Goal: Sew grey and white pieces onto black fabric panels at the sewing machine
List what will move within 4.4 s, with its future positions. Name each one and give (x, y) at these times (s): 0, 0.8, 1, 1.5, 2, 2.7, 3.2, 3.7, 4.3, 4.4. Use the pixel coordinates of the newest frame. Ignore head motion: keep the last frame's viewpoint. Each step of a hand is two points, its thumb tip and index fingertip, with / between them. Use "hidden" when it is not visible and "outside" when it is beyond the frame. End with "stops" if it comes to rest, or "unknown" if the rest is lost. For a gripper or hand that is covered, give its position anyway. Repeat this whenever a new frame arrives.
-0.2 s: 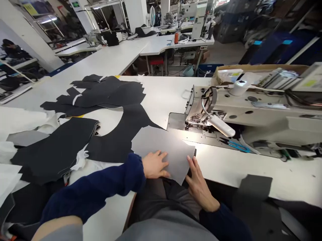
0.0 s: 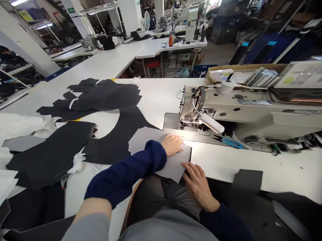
black fabric panel with two holes: (130, 129) (128, 118) (129, 114) (132, 111) (132, 113) (131, 112) stops
grey fabric piece: (156, 147) (151, 133) (153, 130) (155, 128) (158, 126) (157, 126) (158, 124) (158, 119) (157, 115) (157, 116)
left hand: (183, 149)/(181, 143) (177, 129)/(174, 129) (179, 126)/(176, 126) (181, 123)/(178, 124) (169, 144)/(175, 139) (177, 140)/(181, 137) (177, 136)/(179, 135) (180, 131)/(178, 132) (179, 126)/(178, 126) (179, 126)/(179, 126)
right hand: (188, 177)/(182, 174) (176, 151)/(174, 154) (177, 147)/(172, 147) (179, 145)/(173, 143) (180, 147)/(176, 144) (165, 155)/(167, 147) (166, 149)/(168, 141) (169, 143)/(167, 135) (170, 137)/(170, 131) (171, 140)/(171, 134)

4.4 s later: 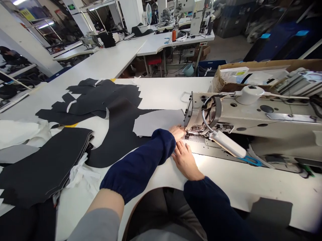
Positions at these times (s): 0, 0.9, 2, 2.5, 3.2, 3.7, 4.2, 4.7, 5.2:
black fabric panel with two holes: (123, 124) (116, 131) (187, 216) hidden hidden hidden hidden hidden hidden
black fabric panel with two holes: hidden (92, 104) (92, 104) (92, 104) (86, 98) (99, 117) (137, 142) (139, 142) (133, 136)
grey fabric piece: hidden hidden hidden (37, 173) (32, 157) (31, 164) (26, 213) (173, 173) (160, 157)
left hand: (183, 136)/(183, 135) (169, 139)/(170, 133) (165, 208)/(159, 206) (180, 190)/(184, 173) (79, 158)/(79, 150) (69, 158)/(78, 159) (108, 140)/(109, 141) (193, 158)/(195, 154) (188, 147)/(184, 144)
right hand: (174, 153)/(174, 145) (195, 178)/(195, 165) unknown

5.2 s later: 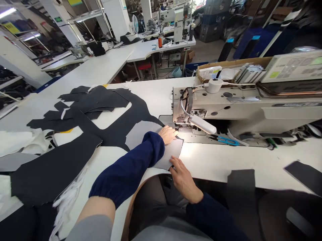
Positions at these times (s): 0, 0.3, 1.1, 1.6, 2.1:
black fabric panel with two holes: (127, 125) (121, 120) (120, 118) (126, 115) (126, 113)
grey fabric piece: (152, 143) (147, 134) (147, 128) (152, 126) (152, 125)
left hand: (178, 137)/(174, 135) (173, 130)/(169, 130) (169, 124)/(171, 125) (164, 150)/(171, 145) (166, 143)/(175, 140)
right hand: (175, 170)/(170, 171) (173, 160)/(170, 163) (175, 153)/(171, 154) (170, 156)/(166, 153) (170, 154)/(168, 148)

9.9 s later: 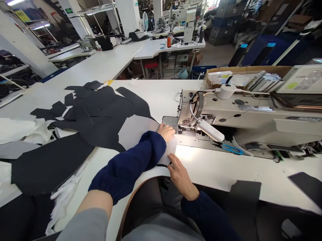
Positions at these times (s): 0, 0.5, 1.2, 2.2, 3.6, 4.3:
black fabric panel with two holes: (121, 120) (124, 117) (127, 116) (128, 115) (122, 114) (118, 113)
grey fabric piece: (147, 137) (151, 132) (154, 130) (155, 127) (154, 122) (154, 119)
left hand: (174, 135)/(171, 136) (178, 131)/(175, 132) (177, 137)/(178, 132) (170, 143)/(178, 139) (175, 134)/(179, 131) (174, 130)/(178, 128)
right hand: (173, 167)/(168, 167) (174, 158)/(170, 157) (177, 154)/(172, 156) (174, 154)/(172, 148) (181, 151)/(177, 148) (180, 150)/(177, 148)

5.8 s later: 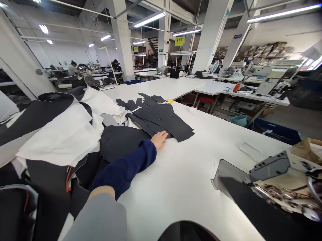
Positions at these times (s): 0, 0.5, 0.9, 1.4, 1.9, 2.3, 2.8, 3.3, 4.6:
black fabric panel with two holes: (165, 120) (169, 123) (175, 134) (186, 153) (193, 166) (195, 157) (191, 157) (185, 144) (193, 146)
grey fabric piece: (121, 141) (121, 141) (121, 141) (123, 142) (149, 147) (225, 208) (216, 199) (210, 175) (219, 178)
left hand: (165, 141)/(168, 134) (190, 143)/(191, 143) (149, 158)/(151, 147) (140, 154)/(141, 147) (163, 140)/(160, 139) (241, 204)/(231, 197) (249, 222)/(240, 212) (237, 188)/(227, 184) (222, 214)/(236, 217)

